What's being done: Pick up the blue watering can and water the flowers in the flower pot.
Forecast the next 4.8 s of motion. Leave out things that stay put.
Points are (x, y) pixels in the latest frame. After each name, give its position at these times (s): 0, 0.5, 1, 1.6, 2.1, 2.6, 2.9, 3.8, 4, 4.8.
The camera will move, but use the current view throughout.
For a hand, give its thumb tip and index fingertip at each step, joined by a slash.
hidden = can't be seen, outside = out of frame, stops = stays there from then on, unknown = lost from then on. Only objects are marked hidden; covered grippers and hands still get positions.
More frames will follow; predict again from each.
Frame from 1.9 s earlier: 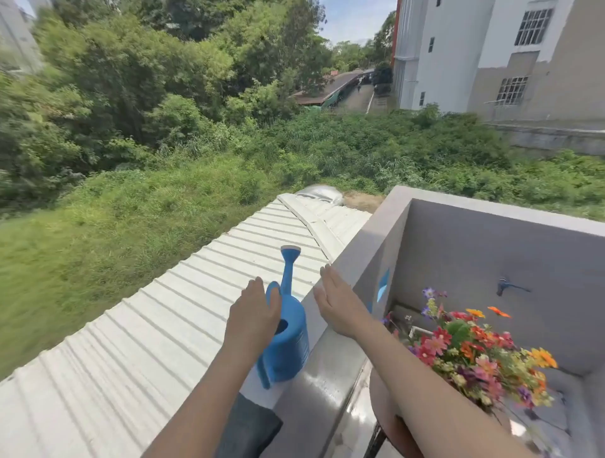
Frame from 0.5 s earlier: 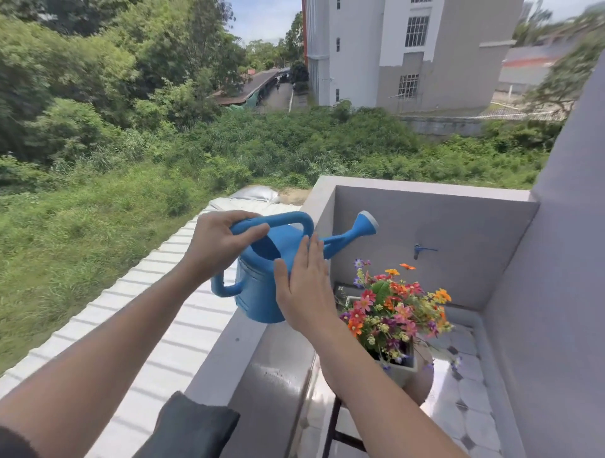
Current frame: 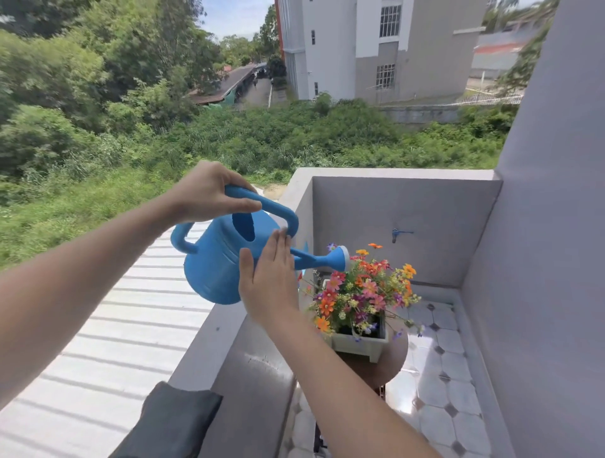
blue watering can: (230, 257) (209, 264) (195, 275) (193, 287) (193, 274) (214, 265) (207, 283) (244, 243) (247, 224) (218, 217)
left hand: (259, 205)/(258, 200) (248, 207)/(244, 201) (251, 215)/(246, 208) (261, 224)/(257, 220) (266, 216)/(263, 213) (287, 214)/(284, 212) (284, 227)/(282, 226) (308, 190)/(304, 189) (307, 172)/(301, 173) (274, 168)/(267, 170)
right hand: (245, 250)/(278, 229) (225, 257)/(249, 227) (218, 264)/(242, 236) (224, 274)/(248, 247) (229, 264)/(250, 236) (247, 258)/(270, 231) (243, 273)/(265, 246) (276, 232)/(290, 212) (276, 214)/(289, 196) (247, 207)/(259, 193)

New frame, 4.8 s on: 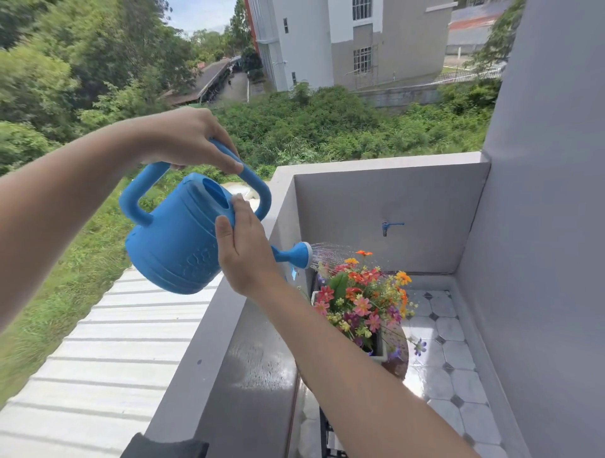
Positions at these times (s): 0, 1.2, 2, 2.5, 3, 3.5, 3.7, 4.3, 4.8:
blue watering can: (181, 235) (149, 303) (159, 286) (173, 263) (190, 289) (172, 305) (191, 332) (212, 341) (187, 336)
left hand: (245, 170)/(238, 172) (226, 234)/(222, 234) (246, 213)/(238, 215) (249, 185)/(242, 188) (261, 210)/(252, 213) (238, 228)/(231, 231) (224, 251)/(221, 252) (164, 307)/(162, 305) (161, 327)/(156, 325)
right hand: (219, 217)/(233, 199) (189, 289)/(212, 258) (212, 268)/(230, 239) (224, 241)/(238, 218) (237, 261)/(247, 238) (219, 284)/(228, 258) (213, 303)/(225, 273) (205, 313)/(212, 285) (192, 318)/(198, 298)

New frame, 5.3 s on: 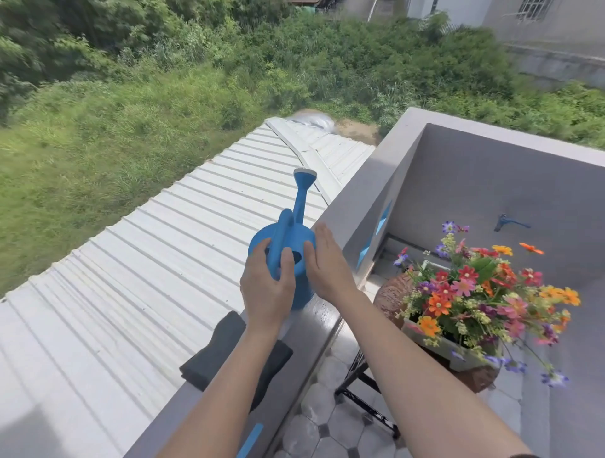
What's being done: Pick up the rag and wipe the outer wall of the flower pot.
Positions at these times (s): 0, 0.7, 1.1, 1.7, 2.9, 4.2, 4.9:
dark gray rag: (233, 359) (239, 362) (267, 359) (416, 431) (448, 299) (457, 290) (460, 288)
pale green pot with colorful flowers: (473, 312) (473, 312) (473, 312) (473, 312) (490, 288) (493, 286) (477, 276)
left hand: (281, 247)/(272, 238) (235, 321)/(221, 333) (264, 331)/(254, 337) (413, 413)/(412, 400) (438, 279)/(425, 269) (444, 307)/(462, 285) (444, 301)/(466, 280)
right hand: (309, 242)/(318, 224) (260, 337)/(280, 336) (301, 337)/(304, 339) (440, 393)/(445, 383) (499, 306)/(504, 318) (501, 295)/(513, 306) (486, 285)/(497, 294)

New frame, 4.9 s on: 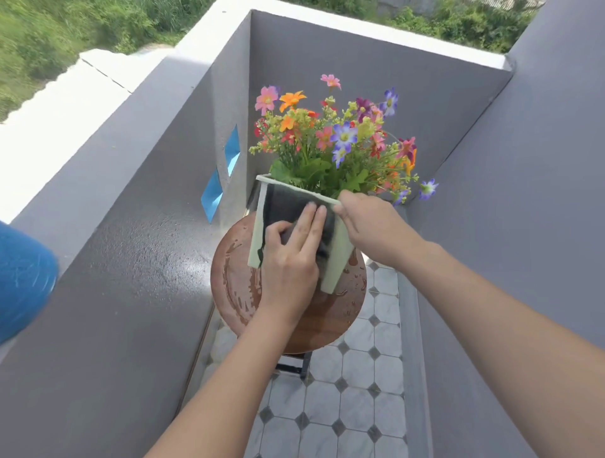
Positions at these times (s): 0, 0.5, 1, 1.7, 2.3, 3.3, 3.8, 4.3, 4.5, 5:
dark gray rag: (291, 217) (290, 241) (319, 277) (270, 221) (251, 234) (273, 223) (268, 213) (249, 212) (243, 224) (281, 203)
pale green pot with colorful flowers: (320, 194) (319, 196) (322, 195) (330, 195) (315, 203) (335, 209) (329, 200) (323, 200) (318, 196) (333, 192)
left hand: (288, 240)/(309, 203) (291, 270)/(302, 226) (311, 290)/(333, 265) (298, 243)/(281, 195) (278, 190)/(274, 202) (284, 193)/(288, 204) (285, 198)/(278, 181) (259, 197)/(257, 206) (258, 219)/(263, 221) (318, 215)/(301, 171)
right hand: (333, 202)/(347, 212) (331, 204)/(342, 214) (338, 207)/(352, 217) (340, 204)/(357, 218) (337, 219)/(355, 231) (349, 213)/(353, 235) (348, 202)/(355, 227) (350, 200)/(358, 227) (345, 194)/(358, 220) (362, 193)/(380, 219)

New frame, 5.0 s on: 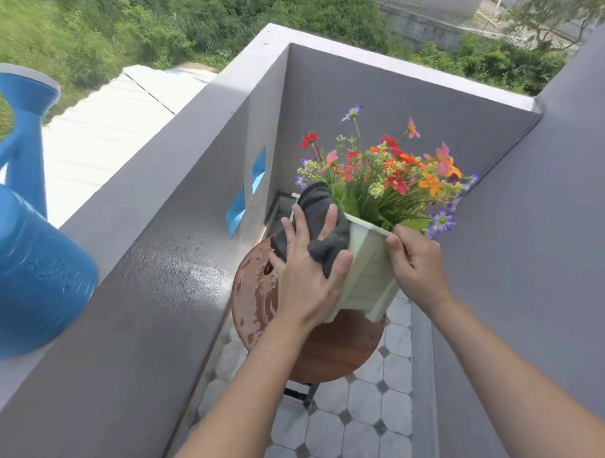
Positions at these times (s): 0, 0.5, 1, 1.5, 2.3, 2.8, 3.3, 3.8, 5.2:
dark gray rag: (317, 231) (341, 242) (333, 235) (340, 239) (295, 230) (307, 239) (301, 248) (317, 269) (306, 250)
pale green pot with colorful flowers: (364, 225) (367, 226) (367, 231) (362, 228) (365, 243) (375, 252) (354, 248) (355, 244) (359, 242)
left hand: (351, 246)/(337, 203) (353, 262)/(325, 216) (324, 254)/(332, 215) (323, 258)/(341, 231) (323, 236)/(309, 200) (341, 253)/(332, 228) (329, 259)/(310, 242) (337, 274)/(321, 254) (309, 241)/(323, 242)
right hand: (392, 228)/(406, 253) (395, 232)/(407, 256) (395, 238)/(406, 260) (389, 232)/(401, 254) (419, 248)/(421, 265) (429, 263)/(427, 277) (406, 299)/(412, 273) (348, 269)/(355, 260) (381, 243)/(380, 262)

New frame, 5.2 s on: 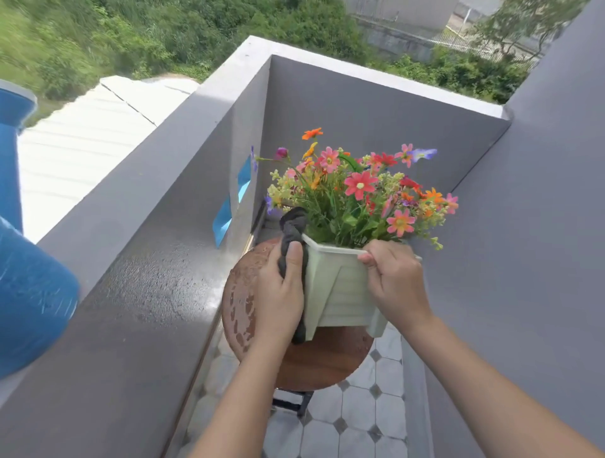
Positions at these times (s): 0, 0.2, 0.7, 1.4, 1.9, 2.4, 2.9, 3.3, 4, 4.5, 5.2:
dark gray rag: (294, 250) (298, 235) (309, 251) (340, 294) (331, 309) (289, 240) (264, 270) (276, 281) (305, 299) (297, 310) (300, 298)
pale green pot with colorful flowers: (348, 241) (350, 244) (363, 243) (374, 239) (365, 239) (357, 246) (342, 254) (349, 264) (354, 268) (352, 265) (360, 261)
left hand: (297, 241)/(311, 241) (296, 230)/(297, 228) (321, 258)/(309, 244) (348, 308)/(362, 284) (338, 331)/(346, 305) (293, 227)/(289, 231) (295, 265)/(289, 243) (311, 274)/(292, 253) (329, 297)/(304, 268) (290, 266)/(303, 257) (296, 238)/(310, 252)
right hand: (370, 240)/(369, 260) (382, 249)/(377, 265) (402, 246)/(394, 266) (420, 247)/(410, 272) (412, 244)/(404, 268) (403, 247)/(395, 269) (401, 260)/(380, 257) (395, 310)/(375, 271) (375, 278)/(378, 294) (381, 269)/(384, 288) (388, 266)/(390, 282)

